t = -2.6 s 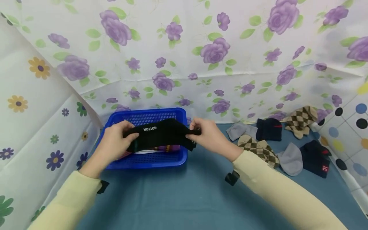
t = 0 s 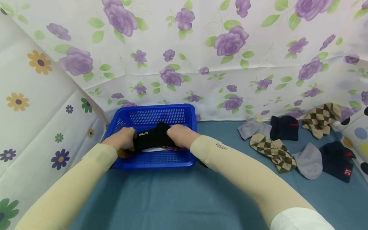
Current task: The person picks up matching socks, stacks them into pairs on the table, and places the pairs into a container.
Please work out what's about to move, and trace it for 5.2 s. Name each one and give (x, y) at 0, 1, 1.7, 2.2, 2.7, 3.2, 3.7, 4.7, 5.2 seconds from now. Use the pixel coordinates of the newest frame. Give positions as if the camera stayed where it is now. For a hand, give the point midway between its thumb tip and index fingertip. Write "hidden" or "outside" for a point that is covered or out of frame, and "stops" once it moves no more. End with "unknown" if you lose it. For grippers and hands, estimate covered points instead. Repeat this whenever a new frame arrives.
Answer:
pair of black socks: (152, 138) (158, 143) stops
beige and brown argyle sock: (274, 152) (274, 152) (274, 152) (274, 152) (277, 149) (254, 158) (244, 166) (241, 159) (241, 161)
left hand: (134, 143) (157, 122) (211, 153) (218, 169) (215, 169) (216, 171) (216, 156) (222, 144) (216, 137)
right hand: (172, 138) (180, 122) (230, 142) (252, 153) (259, 155) (249, 159) (232, 152) (236, 148) (240, 152)

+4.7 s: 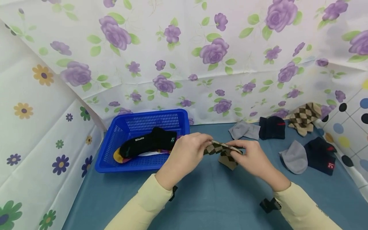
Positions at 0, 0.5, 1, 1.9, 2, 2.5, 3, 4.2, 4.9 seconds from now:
beige and brown argyle sock: (222, 151) (217, 151) (223, 151) (233, 158) (232, 159) (227, 163) (226, 163) (222, 164) (228, 163)
left hand: (209, 142) (204, 135) (205, 138) (204, 167) (201, 169) (196, 171) (202, 171) (194, 174) (200, 171)
right hand: (225, 147) (229, 150) (227, 148) (242, 151) (239, 154) (237, 160) (226, 159) (222, 165) (249, 124)

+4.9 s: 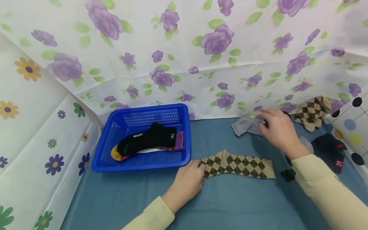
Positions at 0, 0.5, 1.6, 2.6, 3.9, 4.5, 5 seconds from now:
beige and brown argyle sock: (312, 112) (314, 105) (299, 116) (241, 135) (220, 147) (213, 137) (223, 144)
left hand: (201, 170) (207, 165) (206, 165) (209, 152) (210, 140) (210, 138) (225, 152)
right hand: (254, 120) (292, 107) (291, 119) (234, 135) (218, 143) (225, 135) (216, 134)

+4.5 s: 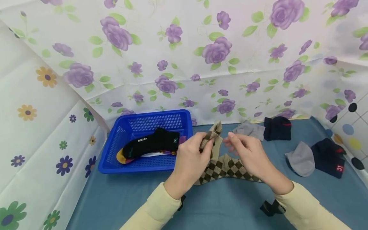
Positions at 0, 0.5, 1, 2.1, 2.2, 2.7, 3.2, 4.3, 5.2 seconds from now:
beige and brown argyle sock: (213, 137) (223, 144) (223, 148) (234, 146) (234, 144) (235, 146) (232, 163) (230, 166) (229, 166)
left hand: (210, 139) (225, 153) (214, 137) (213, 151) (211, 149) (206, 150) (215, 162) (208, 166) (209, 167)
right hand: (225, 138) (217, 136) (219, 142) (239, 140) (242, 140) (243, 142) (238, 157) (234, 159) (233, 159)

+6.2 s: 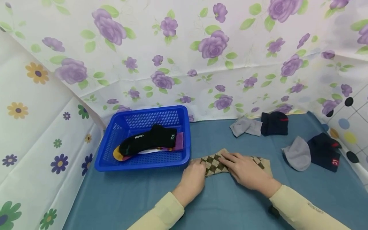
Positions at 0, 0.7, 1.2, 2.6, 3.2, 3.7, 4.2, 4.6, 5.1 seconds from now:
beige and brown argyle sock: (222, 162) (228, 163) (228, 162) (229, 170) (220, 162) (182, 140) (150, 129) (143, 133) (145, 134)
left hand: (201, 168) (199, 169) (201, 170) (198, 173) (187, 171) (150, 144) (122, 131) (119, 137) (121, 139)
right hand: (221, 163) (242, 165) (244, 166) (250, 169) (243, 162) (215, 145) (180, 131) (168, 131) (168, 132)

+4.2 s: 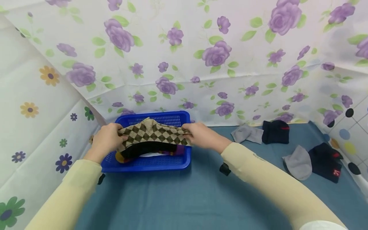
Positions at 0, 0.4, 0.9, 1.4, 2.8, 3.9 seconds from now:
beige and brown argyle sock: (152, 132) (146, 135) stops
left hand: (126, 133) (122, 139) (124, 141) (126, 139) (191, 138) (208, 171)
right hand: (182, 135) (170, 135) (170, 135) (171, 140) (205, 139) (226, 150)

